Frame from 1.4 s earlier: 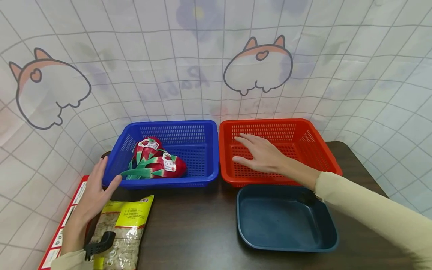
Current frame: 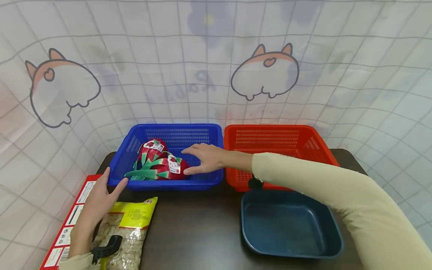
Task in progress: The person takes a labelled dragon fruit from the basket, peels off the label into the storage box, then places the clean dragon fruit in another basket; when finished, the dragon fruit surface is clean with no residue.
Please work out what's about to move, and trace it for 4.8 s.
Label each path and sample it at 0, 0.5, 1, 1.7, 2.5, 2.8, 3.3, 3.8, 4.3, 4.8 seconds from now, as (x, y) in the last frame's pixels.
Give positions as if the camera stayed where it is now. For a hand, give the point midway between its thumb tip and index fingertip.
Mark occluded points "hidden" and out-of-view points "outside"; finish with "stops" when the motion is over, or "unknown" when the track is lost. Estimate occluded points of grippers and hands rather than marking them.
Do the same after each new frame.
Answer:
red dragon fruit with green leaves: (169, 169) (169, 169) (169, 169) (169, 169) (171, 169) (171, 168) (172, 169) (179, 167) (181, 166) (189, 161)
white and red sticker label: (174, 165) (174, 165) (174, 165) (174, 165) (174, 166) (174, 166) (176, 166) (181, 163) (183, 163) (193, 159)
right hand: (184, 161) (165, 161) (164, 162) (163, 154) (164, 159) (163, 158) (165, 158) (169, 155) (170, 153) (180, 148)

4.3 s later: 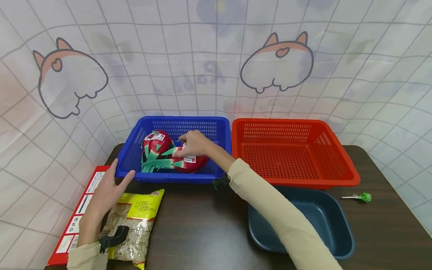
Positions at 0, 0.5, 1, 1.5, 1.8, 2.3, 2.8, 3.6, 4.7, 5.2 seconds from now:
red dragon fruit with green leaves: (188, 160) (196, 155) (198, 149) (198, 167) (200, 189) (204, 213) (204, 217) (206, 223) (208, 223) (211, 222)
white and red sticker label: (190, 157) (200, 154) (204, 149) (212, 168) (215, 189) (218, 211) (217, 214) (214, 221) (218, 218) (217, 217)
right hand: (176, 147) (187, 142) (190, 135) (195, 152) (195, 175) (198, 197) (197, 201) (197, 206) (209, 204) (217, 213)

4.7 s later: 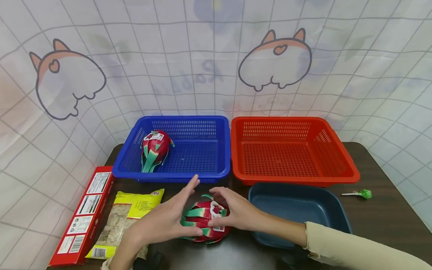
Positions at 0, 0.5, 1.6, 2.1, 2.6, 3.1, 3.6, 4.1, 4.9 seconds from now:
left hand: (200, 198) (213, 209) (214, 214) stops
right hand: (208, 203) (217, 212) (211, 214) (212, 213) (213, 207) (216, 201) (218, 205) stops

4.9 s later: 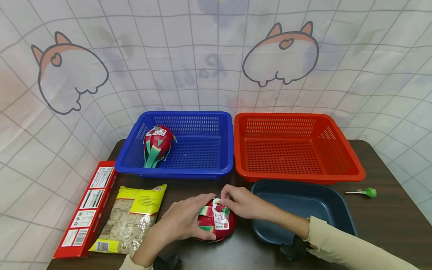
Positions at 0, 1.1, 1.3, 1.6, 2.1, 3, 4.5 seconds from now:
white and red sticker label: (221, 214) (220, 202) (223, 199) (227, 196) (261, 198) (263, 209) (264, 210)
right hand: (221, 200) (221, 190) (223, 186) (228, 183) (259, 185) (263, 201) (261, 206)

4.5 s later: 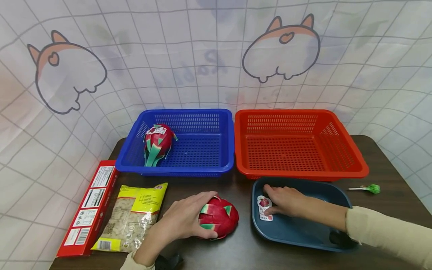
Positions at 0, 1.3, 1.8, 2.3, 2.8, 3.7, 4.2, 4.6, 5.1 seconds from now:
red dragon fruit with green leaves: (217, 218) (214, 219) (215, 218) (215, 217) (217, 218) (213, 213) (212, 204) (228, 196) (272, 152)
left hand: (218, 209) (217, 212) (217, 211) (217, 210) (218, 210) (215, 207) (210, 201) (226, 191) (268, 148)
right hand: (263, 204) (349, 151) (344, 153) (341, 156) stops

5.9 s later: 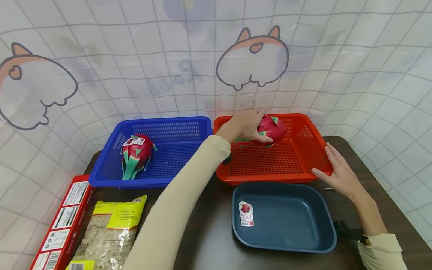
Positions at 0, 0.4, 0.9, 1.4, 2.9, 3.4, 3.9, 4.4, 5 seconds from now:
red dragon fruit with green leaves: (269, 130) (263, 132) (261, 138) stops
left hand: (266, 128) (261, 130) (259, 136) (264, 136) (245, 175) (213, 179) (178, 170) (139, 164) (119, 166)
right hand: (314, 157) (315, 157) (313, 156) (314, 157) (295, 164) (268, 172) (231, 168) (194, 161) (153, 149)

